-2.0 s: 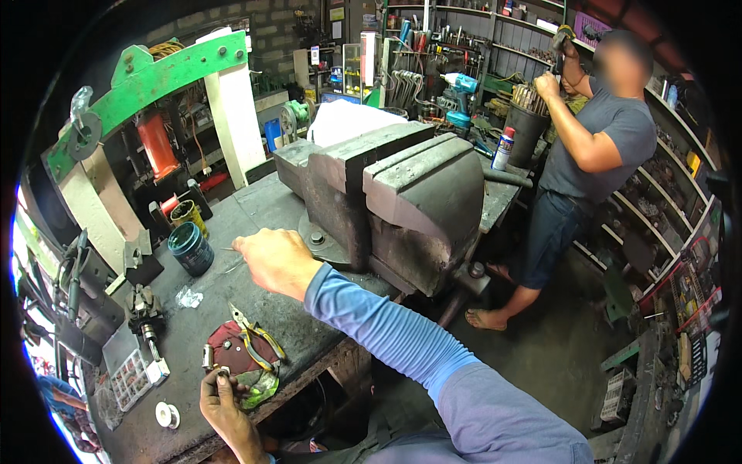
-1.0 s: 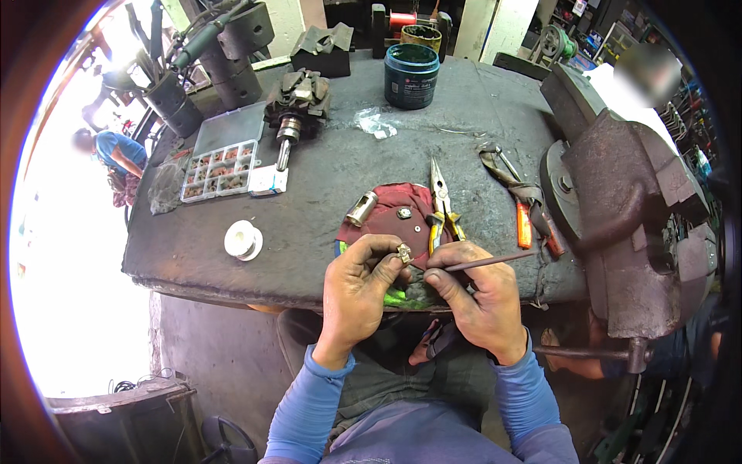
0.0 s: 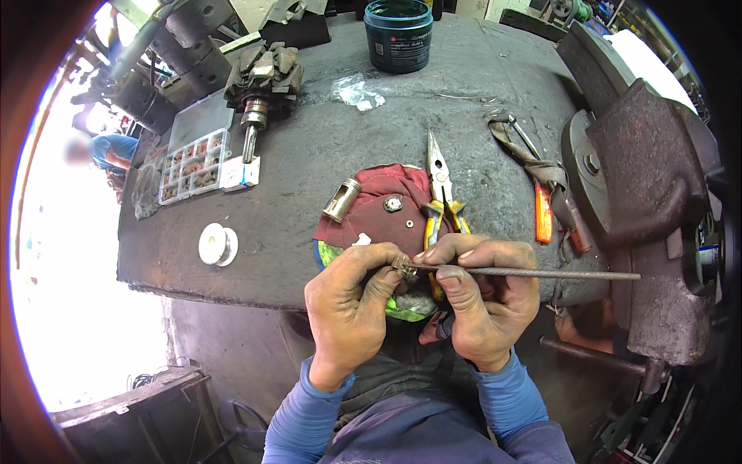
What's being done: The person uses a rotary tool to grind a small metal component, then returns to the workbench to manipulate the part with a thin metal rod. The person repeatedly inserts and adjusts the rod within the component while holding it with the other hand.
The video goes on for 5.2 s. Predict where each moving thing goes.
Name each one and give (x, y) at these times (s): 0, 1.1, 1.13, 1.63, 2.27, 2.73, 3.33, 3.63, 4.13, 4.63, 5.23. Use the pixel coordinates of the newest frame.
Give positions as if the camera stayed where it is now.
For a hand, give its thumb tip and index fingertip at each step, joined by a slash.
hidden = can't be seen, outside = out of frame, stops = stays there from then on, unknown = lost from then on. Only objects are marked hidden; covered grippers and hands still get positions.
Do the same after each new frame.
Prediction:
thin round metal file rod: (524, 273) (525, 306) (527, 296) (535, 286) (538, 295) (539, 291) (535, 275) (516, 249) (513, 241) (513, 236) (522, 244)
small metal component: (403, 267) (409, 272) (411, 274) (412, 267) (409, 265) (409, 265) (416, 273) (412, 279) (415, 282) (419, 279) (421, 274)
left hand: (395, 268)/(397, 258) (399, 272)/(404, 264) (398, 271)/(404, 264) (402, 273)/(406, 261) (401, 273)/(403, 260) (403, 272)/(404, 259) (405, 278)/(409, 264) (406, 283)/(410, 269) (405, 282)/(411, 268) (407, 279)/(411, 263) (413, 280)/(413, 265)
right hand: (439, 279)/(467, 253) (442, 298)/(464, 279) (444, 300)/(466, 279) (446, 289)/(468, 268) (437, 291)/(452, 278) (431, 289)/(447, 276) (453, 288)/(473, 267) (455, 275)/(473, 251) (465, 263)/(476, 238) (455, 261)/(466, 242) (462, 262)/(472, 243)

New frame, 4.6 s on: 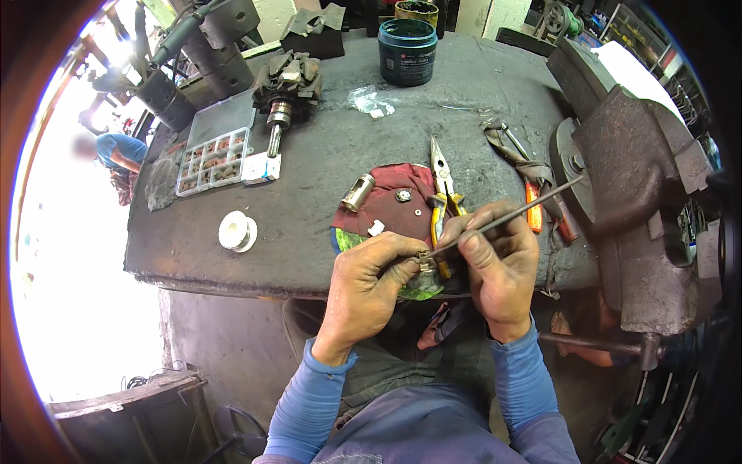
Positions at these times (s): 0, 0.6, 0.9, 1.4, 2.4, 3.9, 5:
thin round metal file rod: (507, 217) (514, 223) (510, 217) (519, 201) (523, 200) (509, 200) (486, 312)
small metal component: (425, 262) (427, 258) (427, 260) (426, 262) (428, 258) (425, 258) (415, 249)
right hand: (458, 239)/(467, 225) (464, 239)/(472, 225) (468, 230)/(476, 216) (464, 230)/(473, 216) (470, 229)/(479, 216) (456, 239)/(464, 221) (434, 288)/(445, 270)

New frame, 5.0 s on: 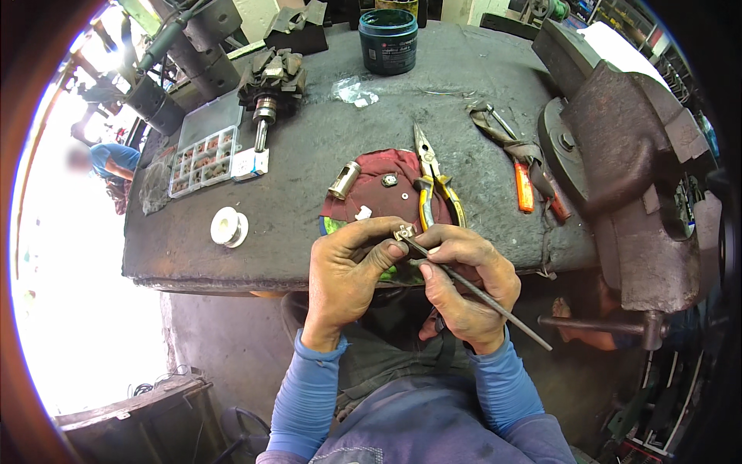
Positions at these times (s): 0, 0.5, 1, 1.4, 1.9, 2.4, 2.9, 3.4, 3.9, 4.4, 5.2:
thin round metal file rod: (479, 293) (479, 296) (488, 298) (489, 299) (491, 302) (491, 306) (491, 304) (496, 307) (499, 305) (499, 299) (503, 293)
small metal component: (403, 233) (404, 237) (412, 243) (412, 243) (412, 245) (411, 246) (410, 247) stops
left hand: (402, 245)/(400, 227) (407, 246)/(401, 227) (416, 254)/(407, 236) (411, 248)/(405, 235) (408, 249)/(402, 237) (407, 249)/(401, 238) (405, 250)/(401, 240) (406, 250)/(402, 242) (410, 258)/(403, 247) (412, 259)/(403, 249) (404, 259)/(402, 247)
right hand: (424, 271)/(433, 251) (427, 270)/(437, 255) (433, 276)/(445, 264) (435, 278)/(449, 265) (438, 275)/(444, 266) (432, 281)/(445, 269) (437, 274)/(445, 267) (438, 278)/(447, 269) stops

